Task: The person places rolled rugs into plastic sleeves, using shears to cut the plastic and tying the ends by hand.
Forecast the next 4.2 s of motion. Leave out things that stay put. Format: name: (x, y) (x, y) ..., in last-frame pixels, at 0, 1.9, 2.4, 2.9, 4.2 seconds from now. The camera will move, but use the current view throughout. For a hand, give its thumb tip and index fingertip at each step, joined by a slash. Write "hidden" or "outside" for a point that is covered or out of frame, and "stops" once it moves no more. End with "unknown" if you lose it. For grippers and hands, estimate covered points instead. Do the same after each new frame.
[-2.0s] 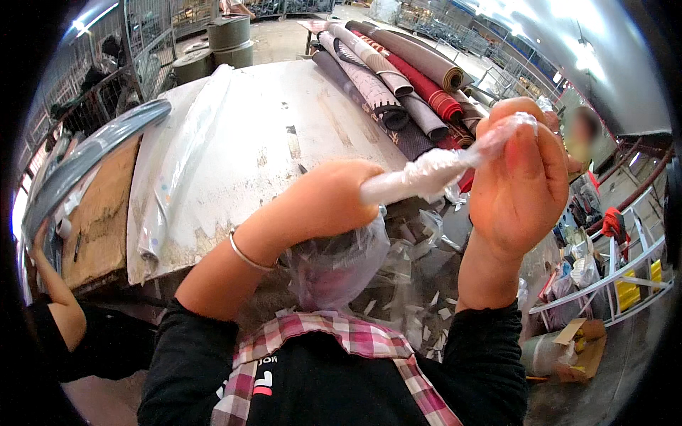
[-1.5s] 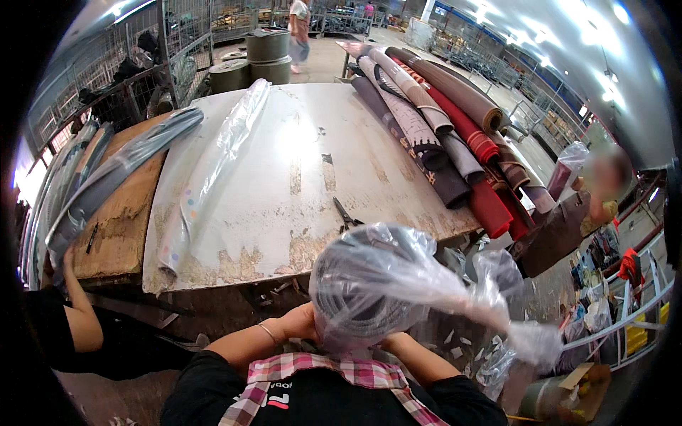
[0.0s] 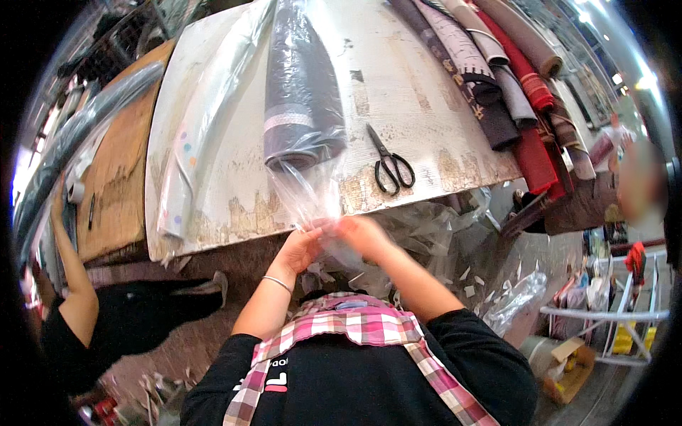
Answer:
grey rolled rug in clear plastic sleeve: (302, 80) (310, 104) (310, 101) (342, 117) (316, 117)
left hand: (322, 228)/(327, 220) (275, 258)/(276, 260) (318, 240)/(331, 241) (367, 259)/(369, 259) (340, 261)/(338, 259)
right hand: (344, 223)/(344, 215) (370, 218)/(370, 206) (338, 279)/(343, 284) (372, 272)/(373, 262) (347, 283)/(343, 282)

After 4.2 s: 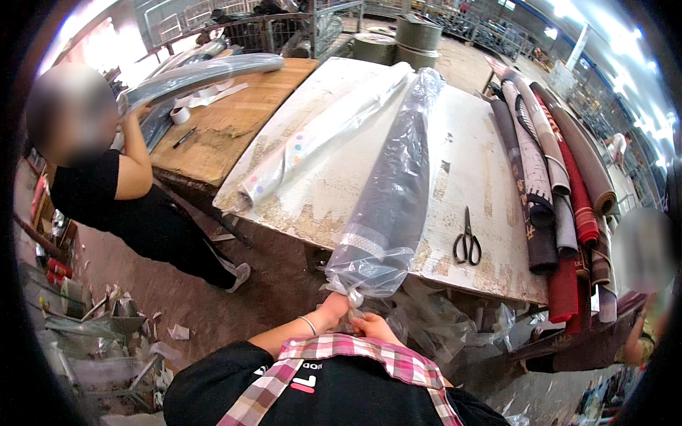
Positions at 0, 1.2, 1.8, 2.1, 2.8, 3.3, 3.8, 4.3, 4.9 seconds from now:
grey rolled rug in clear plastic sleeve: (396, 181) (394, 180) (399, 181) (383, 168) (293, 153) (262, 120) stops
white rolled rug with black pattern and border: (531, 149) (531, 149) (531, 149) (531, 149) (531, 149) (531, 149) (527, 146) (403, 168) (365, 167)
clear plastic sleeve: hidden hidden (313, 282) (303, 273) (249, 261) (221, 253) (270, 250) (316, 266) (348, 294)
left hand: (359, 300)/(358, 300) (362, 311)/(362, 315) (329, 297)/(329, 284) (320, 268)/(323, 263) (192, 267)/(198, 266) (192, 226)/(197, 226) (262, 229)/(263, 233) (317, 282)/(317, 276) (337, 289)/(336, 285)
right hand: (354, 321)/(351, 320) (366, 319)/(372, 317) (412, 291)/(402, 300) (365, 272)/(363, 270) (301, 152)/(286, 154) (487, 194)/(487, 191) (538, 177)/(538, 187) (374, 287)/(379, 271) (367, 294)/(369, 290)

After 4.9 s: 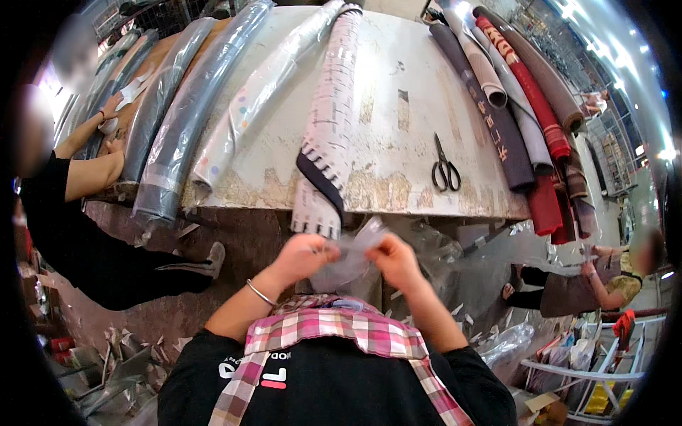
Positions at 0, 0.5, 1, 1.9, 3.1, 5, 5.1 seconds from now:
white rolled rug with black pattern and border: (330, 117) (330, 117) (330, 117) (330, 117) (330, 117) (369, 144) (318, 105)
clear plastic sleeve: (350, 259) (399, 252) (378, 262) (364, 232) (296, 233) (400, 357) (409, 327)
left hand: (335, 258)/(333, 254) (384, 276)/(391, 268) (378, 272)/(374, 270) (309, 235)/(300, 242) (252, 225)/(256, 228) (382, 180)/(400, 179) (363, 153)/(388, 145)
right hand: (369, 253)/(370, 248) (418, 241)/(415, 244) (395, 254)/(395, 256) (413, 227)/(421, 230) (338, 223)/(337, 223) (415, 362)/(413, 354) (425, 323)/(424, 316)

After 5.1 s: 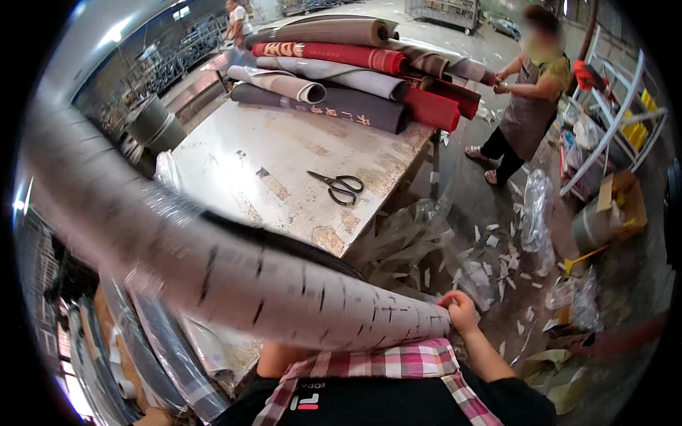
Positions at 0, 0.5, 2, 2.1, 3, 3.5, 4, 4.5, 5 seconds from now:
white rolled rug with black pattern and border: (224, 277) (336, 336) (287, 303) (320, 304) (315, 317) (335, 320) (335, 345) (324, 370) (319, 374)
clear plastic sleeve: (442, 317) (387, 216) (372, 331) (366, 336) (275, 252) (303, 306) (267, 340) (293, 370) (312, 375)
left hand: (281, 281)/(288, 261) (338, 265)/(328, 251) (215, 317)/(211, 303) (219, 310)/(218, 298) (153, 135)/(160, 152) (206, 284)/(187, 225) (285, 311)/(298, 327) (298, 386)/(308, 347) (315, 335)/(306, 322)
right hand: (449, 303)/(444, 301) (394, 239)/(394, 235) (372, 252)/(392, 275) (369, 237)/(384, 261) unknown

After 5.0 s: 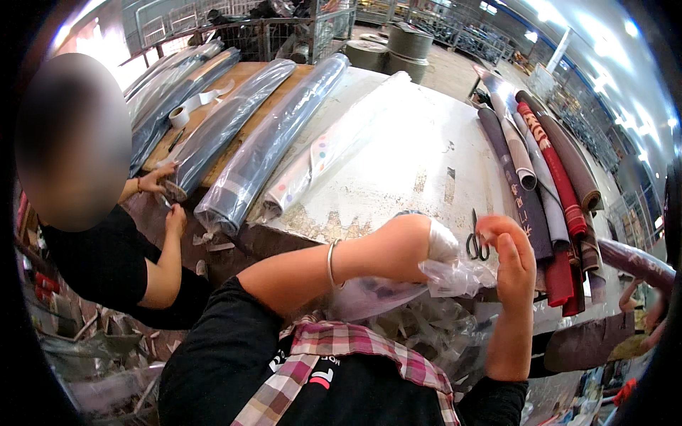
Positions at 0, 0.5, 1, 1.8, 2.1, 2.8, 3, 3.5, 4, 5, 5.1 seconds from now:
white rolled rug with black pattern and border: (368, 296) (400, 309) (397, 306) (402, 292) (404, 295) (413, 293) (409, 301) (434, 329) (434, 343) (425, 228) (430, 231)
clear plastic sleeve: (394, 290) (426, 295) (426, 295) (401, 285) (402, 289) (394, 280) (389, 287) (428, 299) (461, 345) (422, 234) (426, 237)
left hand: (440, 274)/(447, 262) (458, 283)/(458, 264) (469, 269)/(465, 236) (458, 243)/(461, 201) (449, 249)/(479, 220) (465, 252)/(480, 222) (466, 283)/(483, 243) (418, 313)/(454, 268) (381, 329)/(417, 302) (367, 331)/(379, 323) (374, 330)/(386, 323)
right hand: (479, 256)/(475, 233) (470, 265)/(482, 258) (482, 242)/(493, 231) (470, 244)/(471, 225) (466, 253)/(478, 239) (483, 264)/(479, 253) (478, 275)/(479, 268) (559, 311)/(559, 272) (446, 307)/(448, 297) (400, 339)/(396, 336) (406, 336)/(394, 333)

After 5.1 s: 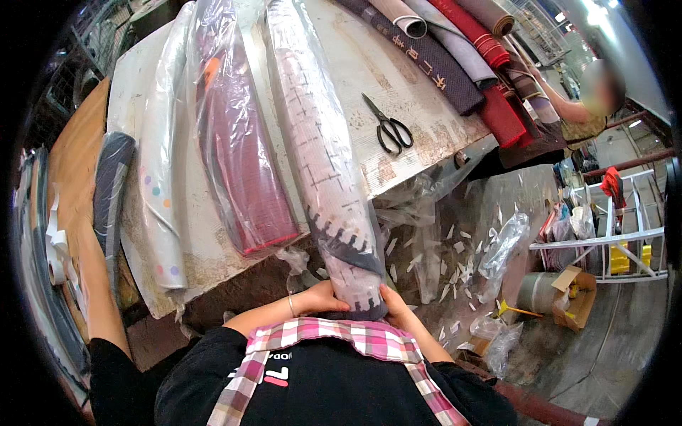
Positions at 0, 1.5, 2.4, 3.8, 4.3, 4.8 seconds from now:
white rolled rug with black pattern and border: (325, 160) (278, 107) (278, 107) (324, 148) (322, 160) (322, 154)
clear plastic sleeve: (325, 160) (291, 154) (290, 150) (319, 145) (317, 156) (319, 150)
black shears: (387, 126) (403, 205) (399, 175) (381, 131) stops
left hand: (349, 304)/(353, 282) (363, 323)/(360, 319) (326, 309)/(320, 303) (388, 294)/(388, 290) (370, 307)/(362, 301) (387, 287)/(382, 285)
right hand: (380, 280)/(367, 278) (394, 216)/(389, 189) (397, 178)/(396, 165) (393, 286)/(383, 283) (381, 317)/(380, 307) (384, 304)/(380, 301)

